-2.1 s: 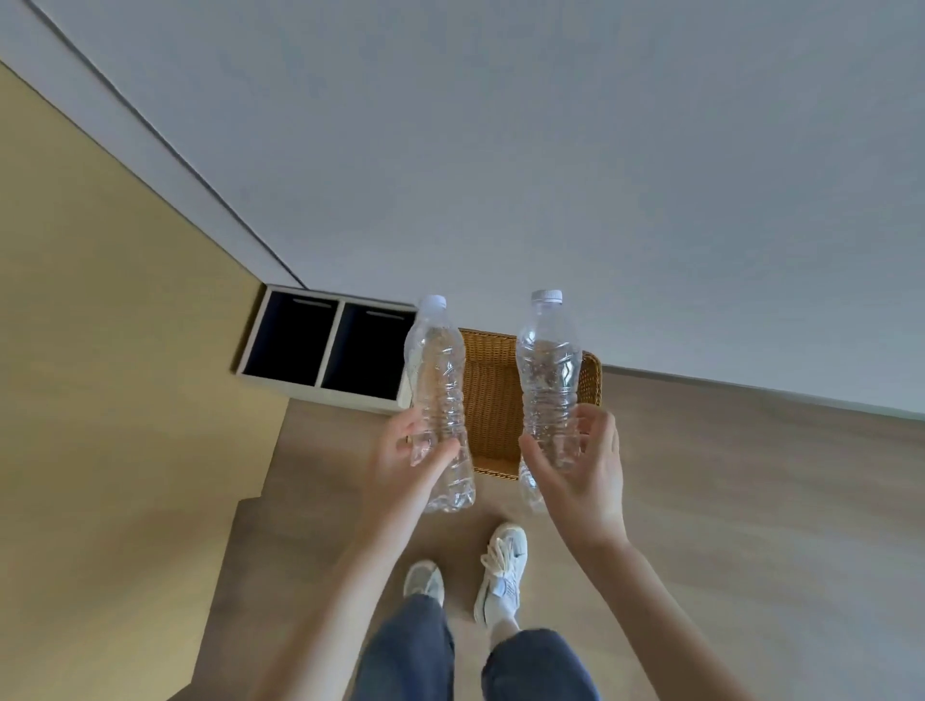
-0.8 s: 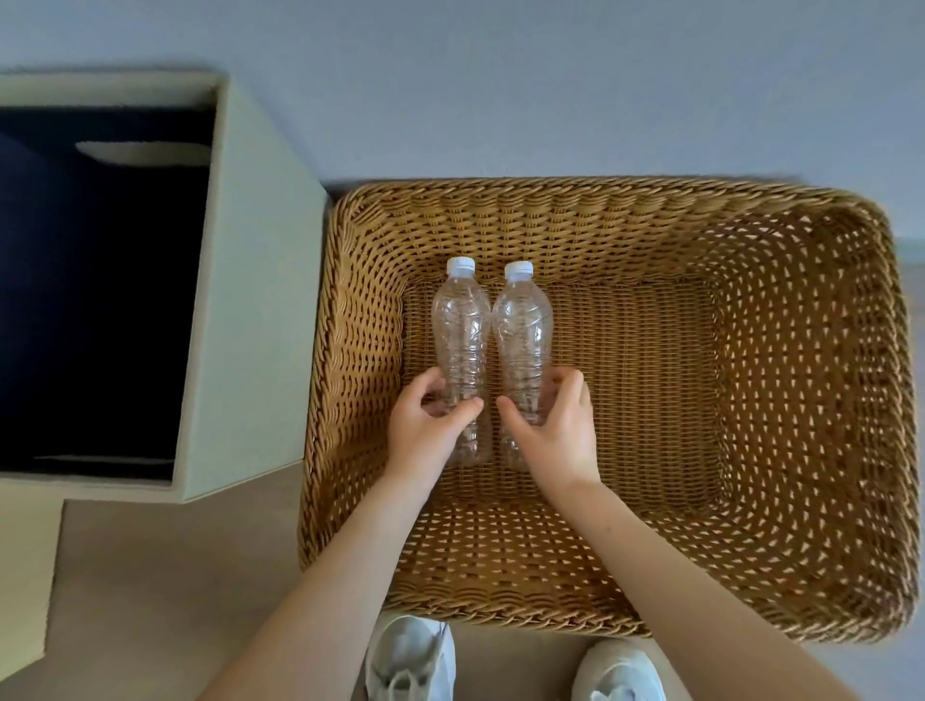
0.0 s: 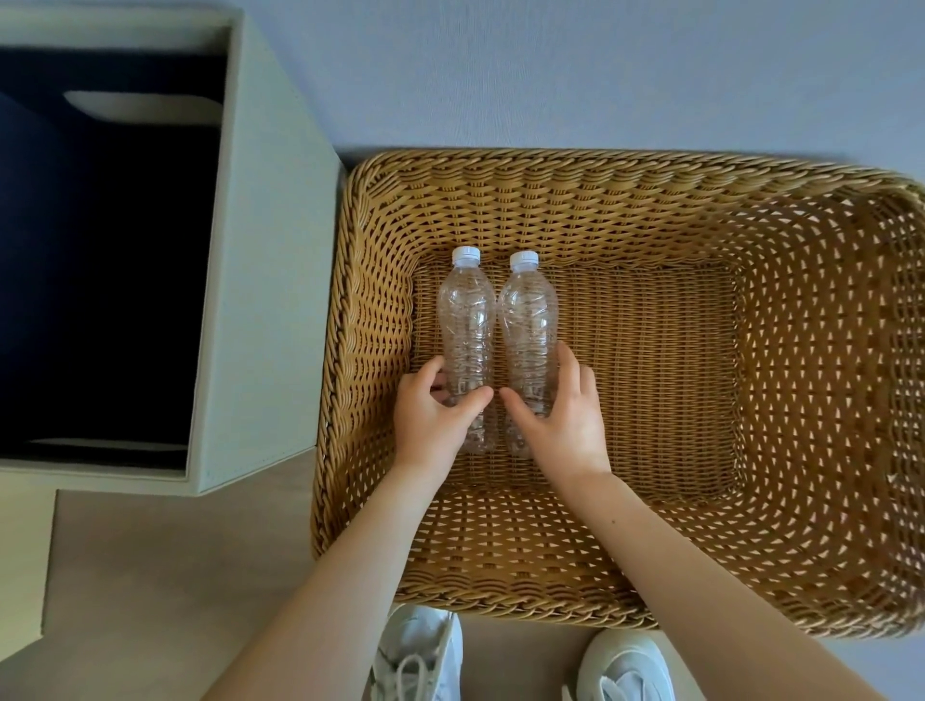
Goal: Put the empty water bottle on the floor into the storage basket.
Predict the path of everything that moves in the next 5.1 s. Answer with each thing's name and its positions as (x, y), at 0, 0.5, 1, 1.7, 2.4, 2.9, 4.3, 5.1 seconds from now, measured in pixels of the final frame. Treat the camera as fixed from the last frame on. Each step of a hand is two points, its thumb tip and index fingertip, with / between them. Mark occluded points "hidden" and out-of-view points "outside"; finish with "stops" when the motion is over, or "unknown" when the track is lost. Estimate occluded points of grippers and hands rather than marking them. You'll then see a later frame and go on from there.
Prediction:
left hand: (489, 385)/(445, 350) (495, 382)/(441, 332) unknown
right hand: (502, 388)/(561, 338) (525, 376)/(575, 329) unknown

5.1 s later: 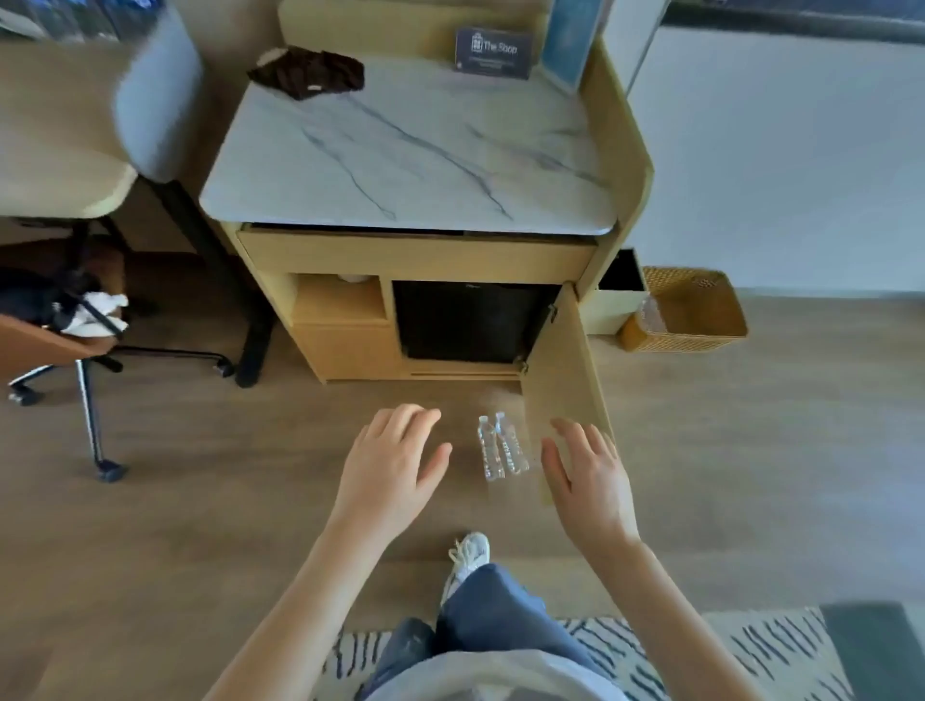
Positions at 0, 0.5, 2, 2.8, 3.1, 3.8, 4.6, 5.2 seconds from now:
clear empty plastic water bottle: (490, 449) (490, 449) (490, 449) (481, 447) (475, 441) (462, 319) (809, 345) outside
clear empty plastic water bottle: (510, 444) (510, 444) (510, 444) (498, 448) (493, 445) (499, 335) (899, 482) outside
left hand: (439, 448)/(428, 420) (458, 338)/(453, 321) (478, 440)/(479, 429) (488, 454)/(480, 455) (481, 452)/(473, 445) (469, 353)/(455, 338) (770, 375)/(766, 344) outside
right hand: (550, 442)/(553, 428) (547, 338)/(552, 333) (501, 451)/(506, 442) (494, 458)/(509, 456) (488, 457)/(502, 457) (485, 365)/(511, 367) (786, 479)/(862, 516) outside

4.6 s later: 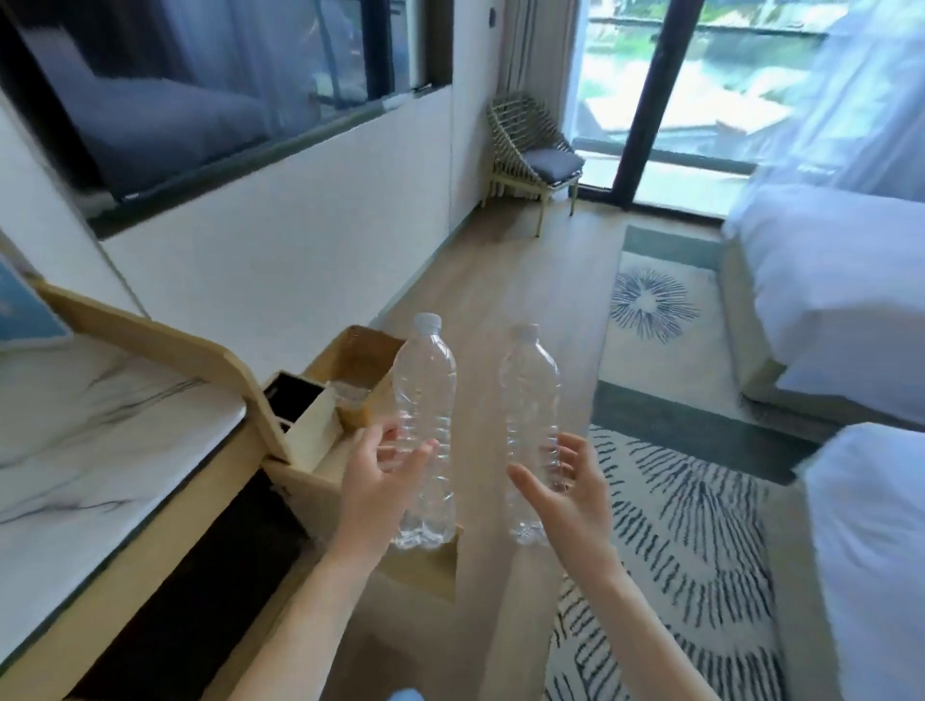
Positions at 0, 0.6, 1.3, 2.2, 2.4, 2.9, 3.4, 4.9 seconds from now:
clear empty plastic water bottle: (425, 431) (761, 456) (688, 259) (549, 207) (502, 193) (426, 179) (377, 192) (350, 372)
clear empty plastic water bottle: (530, 432) (862, 471) (747, 260) (560, 201) (513, 189) (431, 175) (375, 188) (358, 363)
left hand: (433, 444)/(412, 414) (777, 470)/(731, 433) (694, 267)/(673, 256) (554, 219)/(535, 214) (508, 204)/(491, 201) (431, 191)/(418, 187) (383, 200)/(369, 204) (357, 371)/(346, 382)
right hand: (506, 468)/(543, 437) (817, 493)/(860, 477) (730, 276)/(749, 272) (567, 214)/(564, 203) (521, 201)/(518, 191) (442, 185)/(438, 178) (387, 196)/(379, 186) (363, 369)/(363, 363)

